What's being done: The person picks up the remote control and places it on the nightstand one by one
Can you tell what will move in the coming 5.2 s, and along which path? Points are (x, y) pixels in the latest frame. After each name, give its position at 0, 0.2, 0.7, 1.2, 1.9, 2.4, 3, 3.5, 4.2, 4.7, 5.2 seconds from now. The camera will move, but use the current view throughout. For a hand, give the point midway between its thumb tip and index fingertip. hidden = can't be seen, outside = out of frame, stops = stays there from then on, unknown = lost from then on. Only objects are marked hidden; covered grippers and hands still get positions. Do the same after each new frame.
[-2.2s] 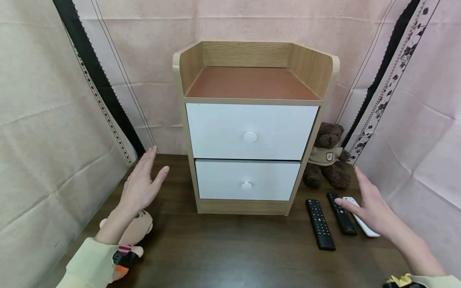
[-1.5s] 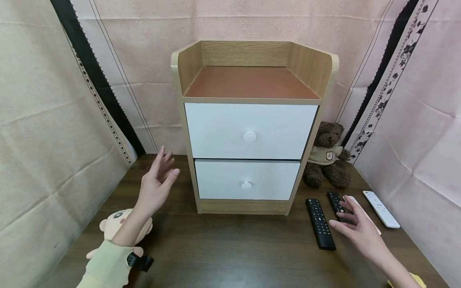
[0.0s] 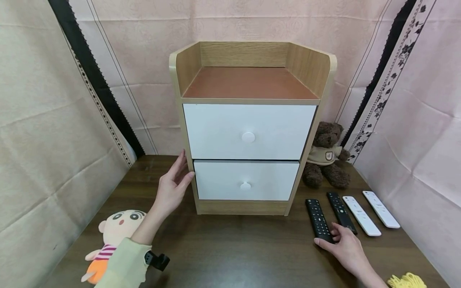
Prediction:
large black remote control: (319, 224) (319, 224) (320, 224) (320, 223) (323, 222) (328, 220) (336, 210) (342, 196) (355, 172) (362, 157) (366, 146)
right hand: (322, 231) (322, 233) (322, 238) (326, 238) (332, 237) (339, 235) (346, 227) (354, 213) (368, 192) (376, 179) (382, 169)

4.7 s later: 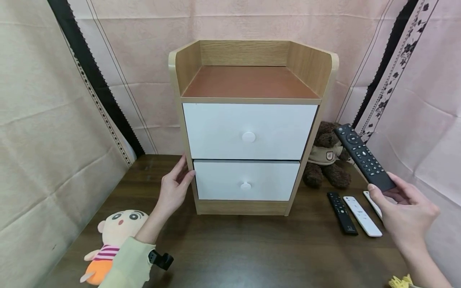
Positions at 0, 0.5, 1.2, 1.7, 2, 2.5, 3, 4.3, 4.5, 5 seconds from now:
large black remote control: (364, 158) (368, 147) (364, 133) (346, 121) (327, 113) (304, 93) (267, 76) (226, 70) (223, 74) (217, 79)
right hand: (378, 179) (384, 170) (382, 159) (365, 147) (346, 137) (320, 116) (281, 98) (230, 85) (228, 87) (218, 90)

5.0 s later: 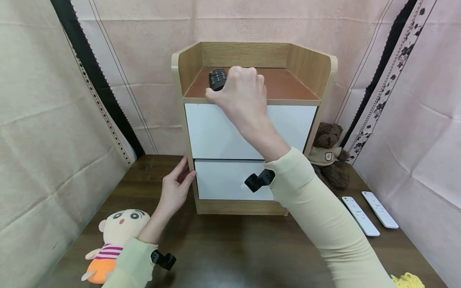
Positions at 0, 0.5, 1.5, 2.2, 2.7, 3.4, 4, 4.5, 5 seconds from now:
right hand: (219, 91) (212, 90) (228, 88) (334, 125) (359, 169) (354, 199) (348, 216) (348, 220) (346, 221)

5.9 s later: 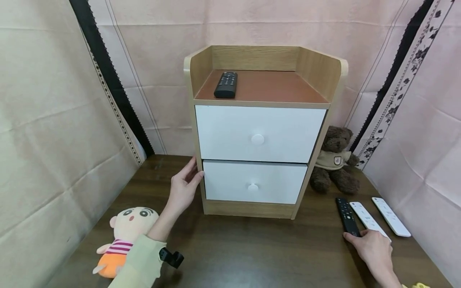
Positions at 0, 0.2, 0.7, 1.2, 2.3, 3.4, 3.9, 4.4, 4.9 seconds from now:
slim black remote control: (349, 218) (349, 218) (352, 219) (356, 210) (369, 170) (362, 144) (331, 131) (310, 100) (289, 80)
right hand: (350, 236) (350, 236) (357, 234) (362, 226) (374, 188) (373, 171) (345, 158) (321, 126) (299, 100)

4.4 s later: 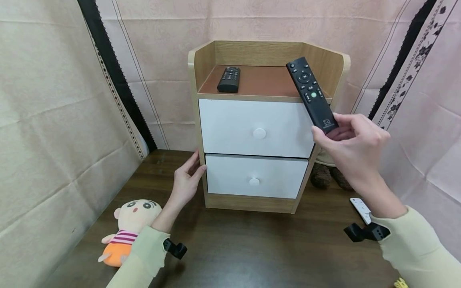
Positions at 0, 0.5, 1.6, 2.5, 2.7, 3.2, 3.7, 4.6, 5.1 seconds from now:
slim black remote control: (312, 95) (292, 75) (259, 76) (255, 80) stops
right hand: (323, 121) (301, 95) (265, 85) (254, 87) (253, 88) (251, 87) (268, 75) (357, 119) (370, 161)

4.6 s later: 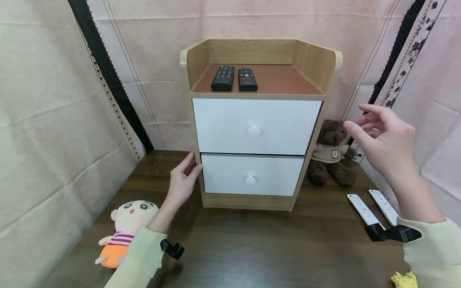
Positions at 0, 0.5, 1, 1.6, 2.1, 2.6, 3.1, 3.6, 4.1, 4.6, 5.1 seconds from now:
white remote control: (364, 212) (364, 212) (364, 212) (364, 212) (364, 212) (366, 214) (365, 214) (365, 211) (361, 195) (357, 178) (353, 163)
right hand: (351, 116) (365, 157) (363, 182) (359, 193) (357, 196) (358, 204) (358, 208) (358, 205) (356, 189) (352, 170) (350, 155)

